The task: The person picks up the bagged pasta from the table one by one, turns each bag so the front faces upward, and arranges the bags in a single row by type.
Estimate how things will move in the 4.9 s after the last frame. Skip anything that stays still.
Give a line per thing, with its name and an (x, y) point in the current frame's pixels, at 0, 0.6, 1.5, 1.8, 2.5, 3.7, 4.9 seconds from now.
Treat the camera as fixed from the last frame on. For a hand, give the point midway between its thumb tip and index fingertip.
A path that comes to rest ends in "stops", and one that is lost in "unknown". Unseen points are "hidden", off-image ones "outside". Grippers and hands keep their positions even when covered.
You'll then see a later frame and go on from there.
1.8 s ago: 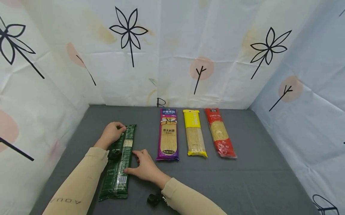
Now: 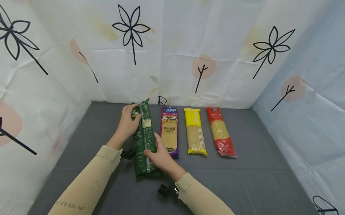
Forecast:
green bag of spaghetti: (145, 140) (152, 128) (151, 120) (150, 121) (149, 124) (150, 135) (142, 133)
left hand: (138, 109) (144, 109) (143, 107) (142, 110) (139, 112) (143, 116) (135, 129)
right hand: (146, 141) (156, 131) (157, 132) (155, 134) (153, 141) (157, 148) (145, 141)

